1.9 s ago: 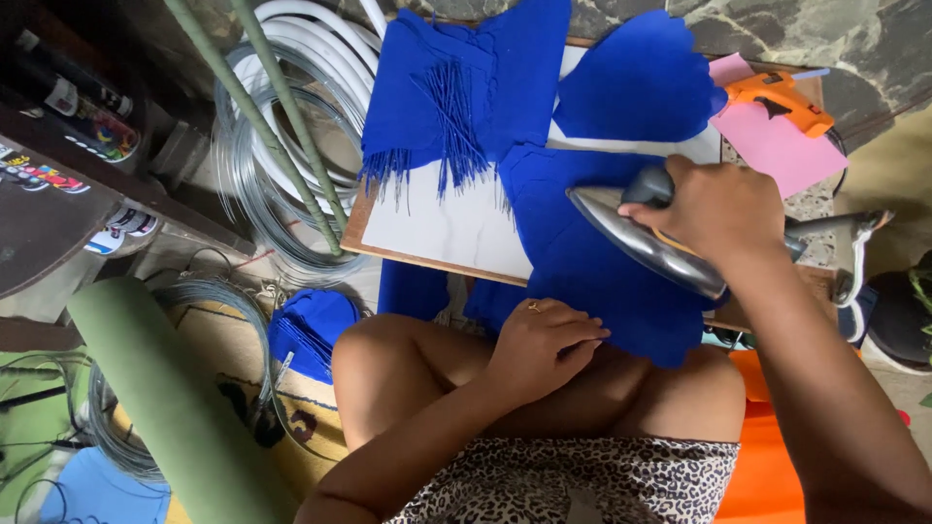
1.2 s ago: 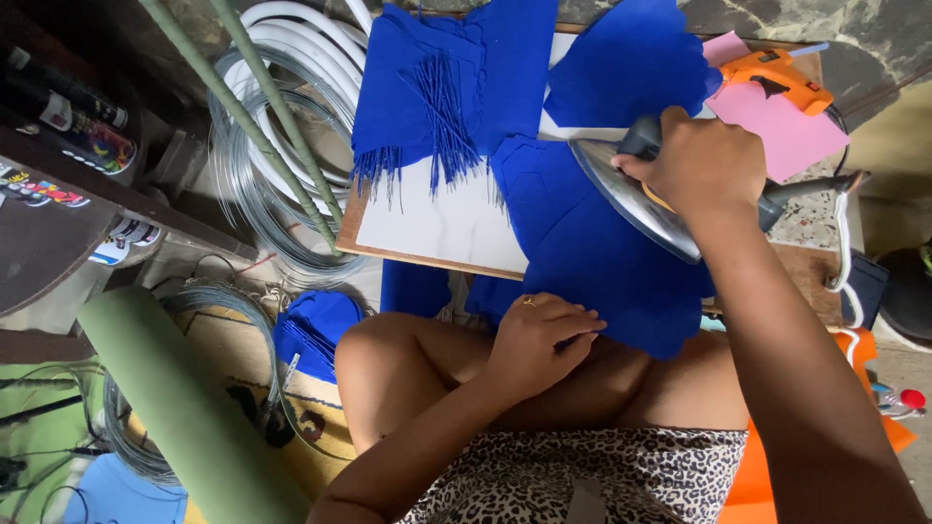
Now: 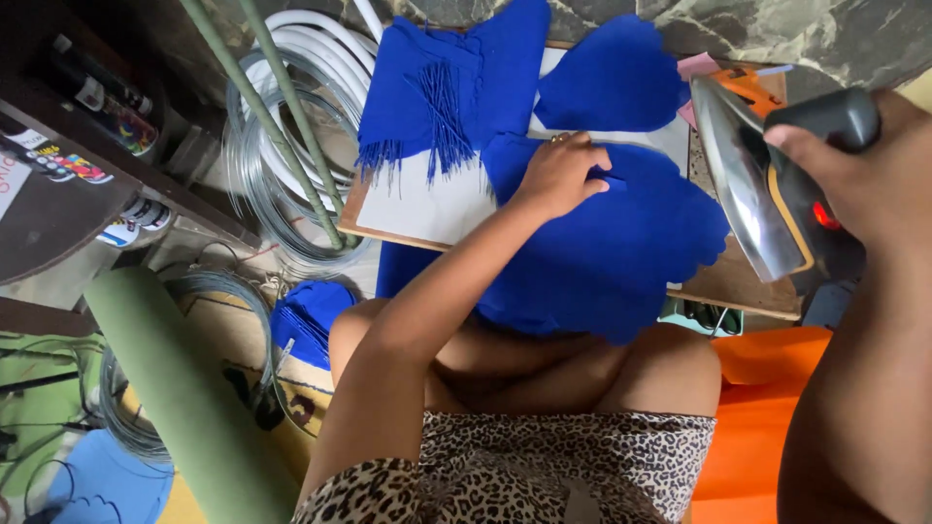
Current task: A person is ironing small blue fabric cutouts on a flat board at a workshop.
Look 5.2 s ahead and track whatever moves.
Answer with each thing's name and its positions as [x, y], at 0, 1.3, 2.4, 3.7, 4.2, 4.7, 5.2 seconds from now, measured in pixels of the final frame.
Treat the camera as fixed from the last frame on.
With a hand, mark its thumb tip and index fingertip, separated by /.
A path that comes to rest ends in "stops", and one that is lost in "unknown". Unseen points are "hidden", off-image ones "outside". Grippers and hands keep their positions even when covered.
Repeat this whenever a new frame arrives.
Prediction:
clothes iron: [779, 182] [818, 192] [587, 244] [692, 293] [752, 267] [812, 241] [640, 221]
blue fabric petal cutout: [597, 240] [638, 138] [613, 184] [624, 215] [633, 225] [624, 214] [597, 240]
left hand: [600, 184]/[601, 167] [616, 185]/[609, 190] [408, 272]/[421, 261] [565, 203]/[582, 193] [576, 278]/[582, 269] [583, 259]/[582, 255] [559, 287]/[575, 262]
right hand: [782, 134]/[826, 132] [841, 152]/[815, 161] [575, 241]/[602, 205] [716, 295]/[742, 239] unknown

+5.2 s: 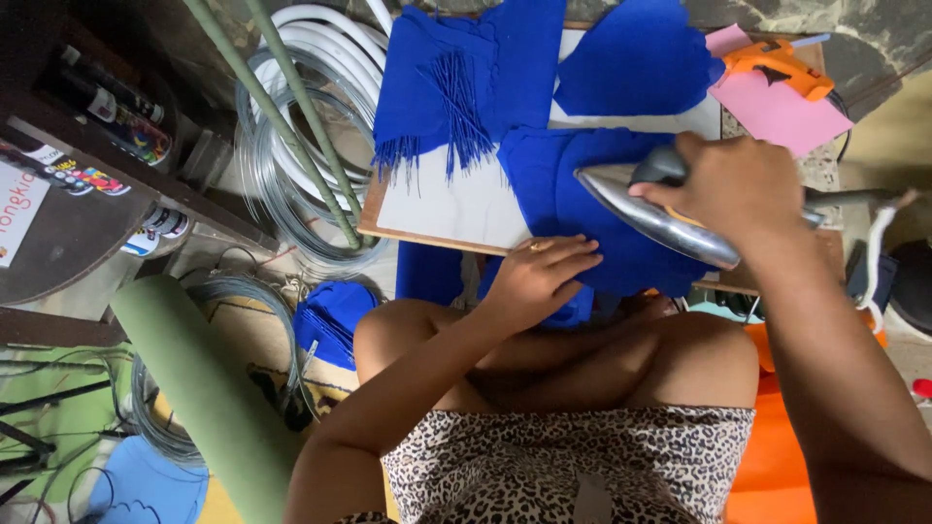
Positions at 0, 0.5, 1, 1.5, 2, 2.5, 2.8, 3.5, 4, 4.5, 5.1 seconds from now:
clothes iron: [663, 211] [653, 182] [877, 53] [912, 107] [910, 103] [906, 113] [901, 115] [880, 116] [874, 111] [877, 115] [867, 110]
blue fabric petal cutout: [619, 233] [613, 221] [658, 161] outside outside [687, 28] [664, 41] stops
blue fabric petal cutout: hidden hidden hidden [658, 207] [658, 207] [658, 207] [662, 218] [658, 168] [677, 153] [775, 146] [642, 278]
left hand: [580, 282]/[595, 256] [580, 272]/[589, 262] [570, 131]/[568, 124] outside outside [584, 67]/[637, 40] [638, 163]/[621, 138] [585, 117]/[570, 75] [606, 98]/[616, 65] [754, 61]/[759, 30] [622, 278]/[624, 274]
right hand: [637, 195]/[698, 161] [621, 152]/[684, 135] outside outside outside outside outside outside outside outside [929, 107]/[929, 113]

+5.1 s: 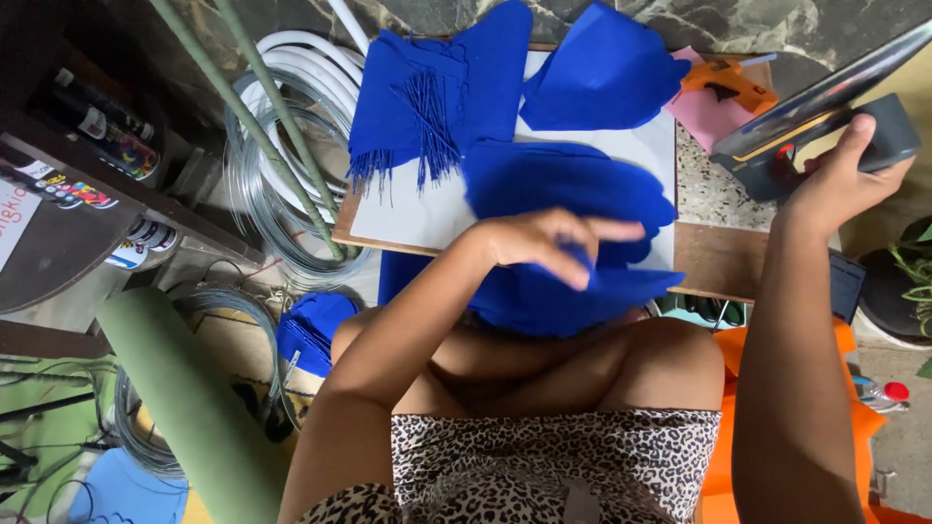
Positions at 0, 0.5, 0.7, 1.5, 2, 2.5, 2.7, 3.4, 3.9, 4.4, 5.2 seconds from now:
clothes iron: [815, 124] [812, 124] [812, 122] [816, 128] [814, 121] [808, 128] [809, 123] [613, 187] [571, 200] [580, 202] [808, 116]
blue fabric petal cutout: [590, 284] [615, 321] [607, 242] [570, 149] [626, 59] [566, 210] [572, 206] [553, 218] [554, 241] [558, 247] [572, 210]
left hand: [580, 285]/[583, 281] [607, 242]/[617, 224] [567, 154]/[563, 147] [581, 48]/[578, 30] [535, 54]/[516, 34] [551, 166]/[549, 158] [536, 161]/[552, 152] [508, 173]/[491, 145] [510, 190]/[490, 169] [511, 192]/[492, 174] [508, 190]/[490, 156]
right hand: [870, 121]/[871, 127] [874, 119]/[873, 124] [877, 120]/[876, 124] [874, 122]/[877, 125] [876, 117]/[874, 122] [877, 122]/[876, 124] [879, 122]/[859, 129] [597, 149]/[653, 124] [558, 172]/[598, 151] [569, 179]/[612, 159] [816, 97]/[792, 96]

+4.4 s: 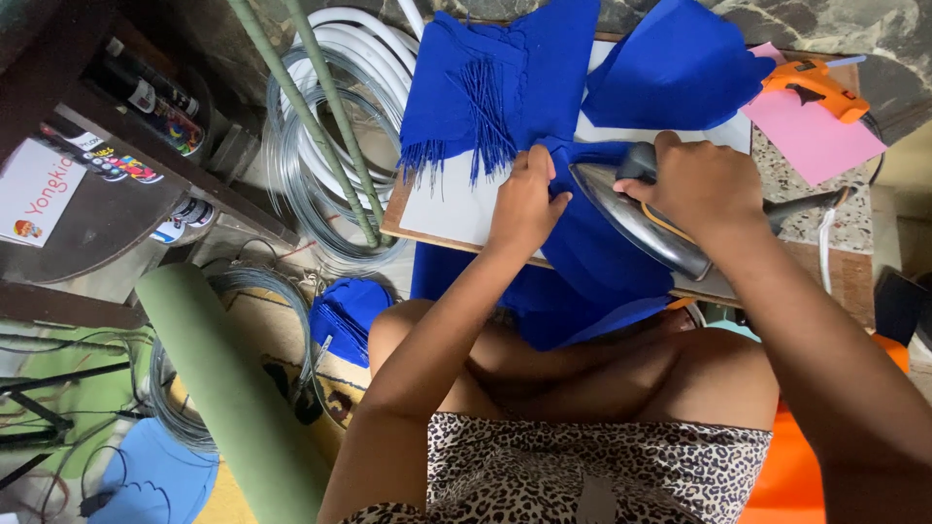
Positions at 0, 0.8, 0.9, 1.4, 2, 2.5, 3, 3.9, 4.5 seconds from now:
clothes iron: [644, 213] [894, 133] [887, 143] [917, 159] [931, 146] [903, 160] [887, 163] [856, 186] [856, 186]
blue fabric petal cutout: [604, 255] [622, 217] [623, 213] [711, 112] [697, 33] [671, 71] stops
blue fabric petal cutout: [600, 320] [600, 320] [600, 320] [600, 320] [600, 320] [600, 320] [603, 317] [468, 274] [556, 289]
left hand: [564, 197]/[547, 177] [562, 195]/[548, 159] [568, 188]/[559, 150] [712, 61]/[753, 20] [705, 93]/[661, 64] [644, 137]/[655, 107] [599, 354]/[567, 300] [459, 304]/[441, 272] [527, 325]/[520, 280]
right hand: [628, 187]/[676, 168] [906, 112]/[874, 109] outside/[924, 116] outside outside outside outside [560, 295]/[556, 244] [658, 276]/[603, 240]

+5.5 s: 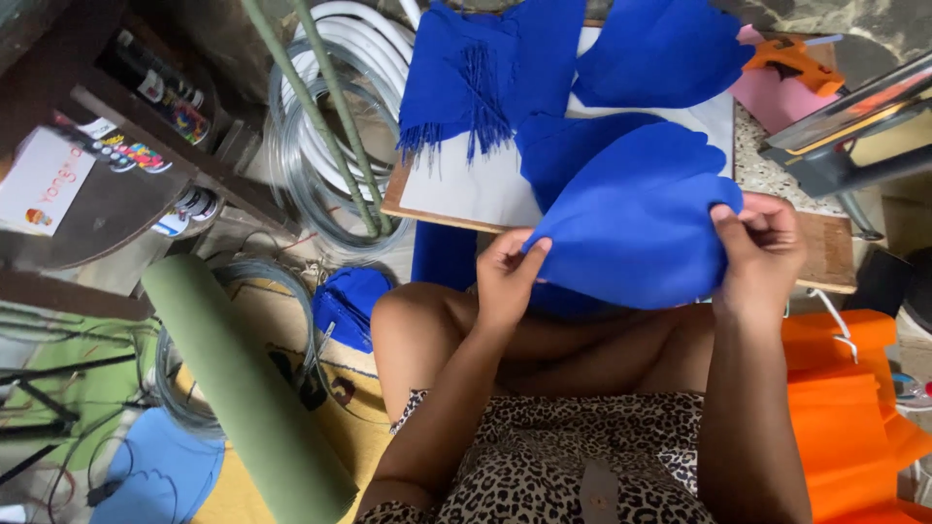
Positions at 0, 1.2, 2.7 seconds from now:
clothes iron: [848, 141] [848, 141] [730, 139]
blue fabric petal cutout: [638, 221] [838, 267] hidden
stack of blue fabric petals: [590, 148] [646, 191] [654, 204]
left hand: [546, 245]/[545, 235] [590, 203]/[600, 184] [615, 262]/[633, 227]
right hand: [723, 213]/[738, 201] [893, 262]/[900, 261] [705, 131]/[773, 77]

